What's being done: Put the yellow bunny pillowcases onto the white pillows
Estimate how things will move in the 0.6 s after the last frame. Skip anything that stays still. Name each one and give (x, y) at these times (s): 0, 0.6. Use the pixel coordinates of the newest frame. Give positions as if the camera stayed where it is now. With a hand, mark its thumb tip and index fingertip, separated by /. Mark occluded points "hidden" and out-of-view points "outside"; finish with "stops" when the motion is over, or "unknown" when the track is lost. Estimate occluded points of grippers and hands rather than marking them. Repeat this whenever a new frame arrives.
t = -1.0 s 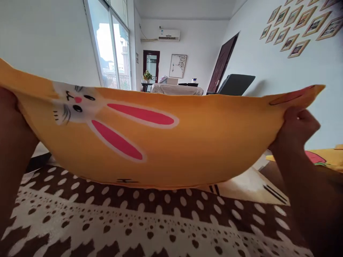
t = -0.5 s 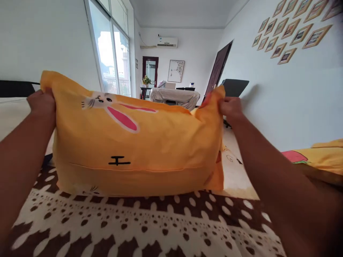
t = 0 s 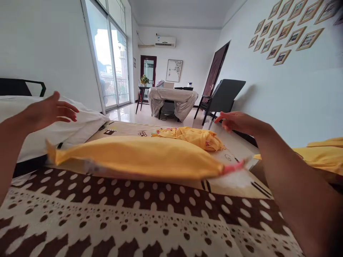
pillow in yellow bunny pillowcase: (144, 156) (147, 170)
left hand: (62, 91)/(80, 114) (138, 131)/(136, 131)
right hand: (217, 112)/(214, 122) (160, 133)/(161, 136)

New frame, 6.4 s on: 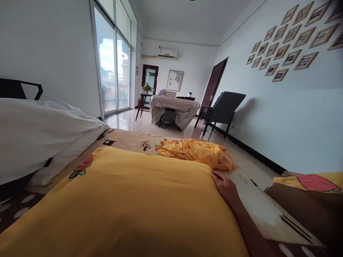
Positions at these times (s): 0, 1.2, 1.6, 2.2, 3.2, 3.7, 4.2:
pillow in yellow bunny pillowcase: (137, 198) (155, 185) (160, 190) (161, 190) (158, 195) (160, 191) (165, 207)
right hand: (213, 175)/(210, 173) (234, 169)/(232, 174) (219, 175)/(216, 181) (218, 176)/(219, 174) (230, 207)/(226, 194) (243, 201)/(236, 211) (234, 181)/(234, 178)

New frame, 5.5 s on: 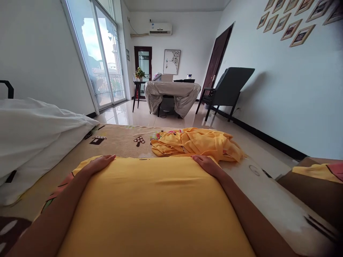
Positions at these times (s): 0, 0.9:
pillow in yellow bunny pillowcase: (153, 200) (148, 207)
right hand: (193, 156)/(189, 158) (164, 192)/(160, 175)

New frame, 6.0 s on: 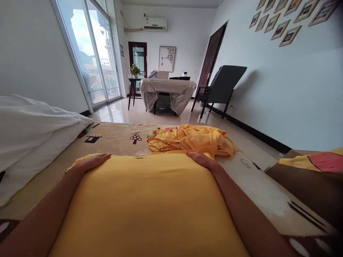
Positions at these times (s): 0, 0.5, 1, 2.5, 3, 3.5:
pillow in yellow bunny pillowcase: (147, 200) (150, 198) (149, 212) (142, 222) (137, 219) (114, 189)
right hand: (186, 153)/(183, 155) (204, 158)/(204, 162) (152, 173)/(153, 161) (241, 208)/(233, 189) (257, 194)/(246, 198) (185, 182)/(186, 165)

